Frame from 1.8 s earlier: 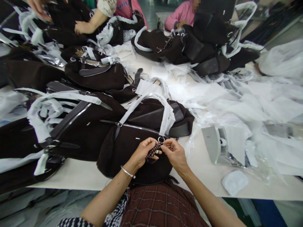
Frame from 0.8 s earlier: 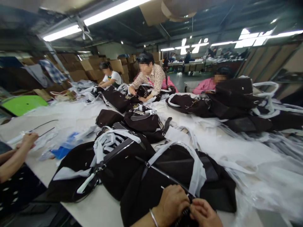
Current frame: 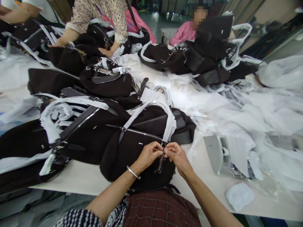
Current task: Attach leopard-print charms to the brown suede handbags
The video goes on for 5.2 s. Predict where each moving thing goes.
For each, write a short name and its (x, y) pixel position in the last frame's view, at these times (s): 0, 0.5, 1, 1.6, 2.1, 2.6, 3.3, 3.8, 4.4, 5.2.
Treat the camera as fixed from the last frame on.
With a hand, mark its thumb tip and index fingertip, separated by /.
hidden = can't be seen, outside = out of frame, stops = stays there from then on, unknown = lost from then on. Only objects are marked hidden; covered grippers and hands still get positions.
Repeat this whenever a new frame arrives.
left hand: (162, 152)/(162, 150) (161, 151)/(163, 152) (153, 151)/(155, 152) (159, 153)/(160, 154) (163, 153)/(160, 149) (162, 153)/(161, 151) (159, 153)/(163, 152) (159, 154)/(163, 151) (159, 147)/(160, 150) (156, 141)/(159, 142)
right hand: (164, 149)/(167, 148) (163, 149)/(167, 147) (179, 157)/(182, 160) (163, 153)/(162, 153) (168, 147)/(164, 147) (168, 150)/(168, 152) (166, 151)/(166, 156) (163, 150)/(163, 154) (161, 149)/(163, 149) (162, 150)/(161, 149)

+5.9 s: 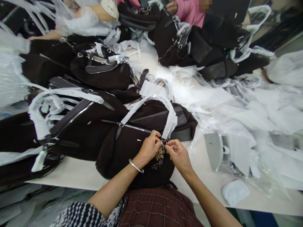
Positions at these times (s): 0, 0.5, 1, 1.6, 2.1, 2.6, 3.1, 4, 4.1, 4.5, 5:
left hand: (160, 142)/(161, 138) (161, 141)/(161, 140) (159, 141)/(158, 137) (160, 139)/(160, 137) (161, 139)/(160, 136) (166, 143)/(171, 142) (165, 144)/(167, 146) (160, 140)/(159, 143) (161, 140)/(160, 143) (163, 141)/(163, 144) (163, 142)/(163, 145)
right hand: (166, 145)/(167, 145) (166, 139)/(166, 139) (166, 139)/(166, 140) (166, 140)/(165, 138) (167, 140)/(165, 143) (174, 144)/(172, 145) (170, 143)/(170, 145) (178, 148)/(177, 150) (176, 147)/(175, 147) (172, 143)/(172, 140) (174, 143)/(173, 143)

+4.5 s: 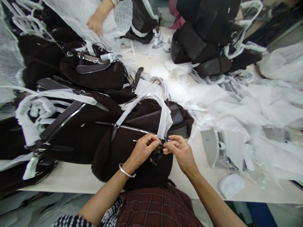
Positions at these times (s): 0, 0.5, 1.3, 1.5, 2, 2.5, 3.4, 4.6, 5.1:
brown suede handbag: (131, 153) (131, 153) (131, 153) (131, 153) (131, 153) (131, 153) (131, 153) (155, 98) (138, 10)
leopard-print charm with cord: (157, 153) (158, 152) (162, 149) (162, 149) hidden hidden hidden (175, 76) hidden
left hand: (159, 141)/(158, 144) (159, 142)/(159, 145) (161, 142)/(163, 146) (162, 142)/(163, 146) (163, 140)/(163, 146) (167, 141)/(165, 147) (164, 147)/(165, 151) unknown
right hand: (167, 143)/(168, 139) (170, 143)/(169, 142) (166, 142)/(165, 142) (165, 143)/(164, 143) (166, 141)/(166, 143) (168, 143)/(167, 145) (167, 146)/(167, 149) (201, 52)/(196, 61) (178, 62)/(178, 64)

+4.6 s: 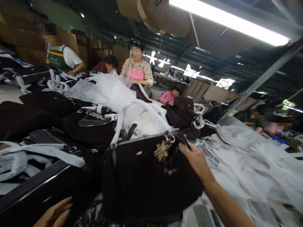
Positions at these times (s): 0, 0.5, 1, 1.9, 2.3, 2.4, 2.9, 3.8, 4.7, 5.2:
brown suede handbag: (149, 177) (143, 122) stops
brown suede handbag: (139, 185) (139, 185) (144, 185) hidden outside outside outside outside outside outside
right hand: (179, 143)/(176, 143) (164, 132)/(165, 133) (169, 182)/(169, 177) unknown

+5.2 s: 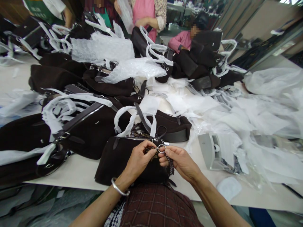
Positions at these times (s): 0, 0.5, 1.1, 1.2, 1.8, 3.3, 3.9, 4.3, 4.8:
leopard-print charm with cord: (166, 158) (167, 160) (161, 161) (159, 161) (155, 155) (158, 157) (160, 157) stops
left hand: (156, 149)/(156, 150) (155, 147)/(157, 147) (155, 150)/(155, 153) (154, 149)/(154, 152) (152, 140)/(152, 141) (157, 148)/(157, 145) (157, 147)/(159, 143) (155, 144)/(155, 146) (155, 147)/(157, 150)
right hand: (166, 150)/(161, 150) (163, 151)/(161, 153) (160, 152)/(159, 153) (163, 148)/(164, 147) (156, 150)/(155, 146) (161, 148)/(159, 151) (160, 149)/(159, 148) stops

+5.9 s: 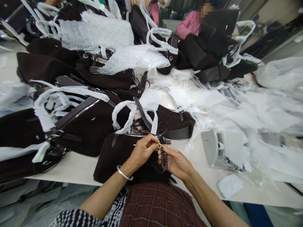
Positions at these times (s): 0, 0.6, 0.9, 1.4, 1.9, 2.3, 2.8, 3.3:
left hand: (159, 145)/(159, 145) (159, 145)/(160, 145) (159, 150)/(157, 148) (161, 149)/(156, 147) (154, 139)/(153, 136) (156, 137)/(153, 138) (153, 137)/(152, 139) (153, 137)/(152, 139)
right hand: (163, 148)/(161, 148) (162, 148)/(161, 148) (162, 149)/(161, 151) (163, 147)/(163, 149) (160, 142)/(162, 145) (159, 139)/(160, 140) (158, 138)/(157, 139) (157, 137)/(158, 139)

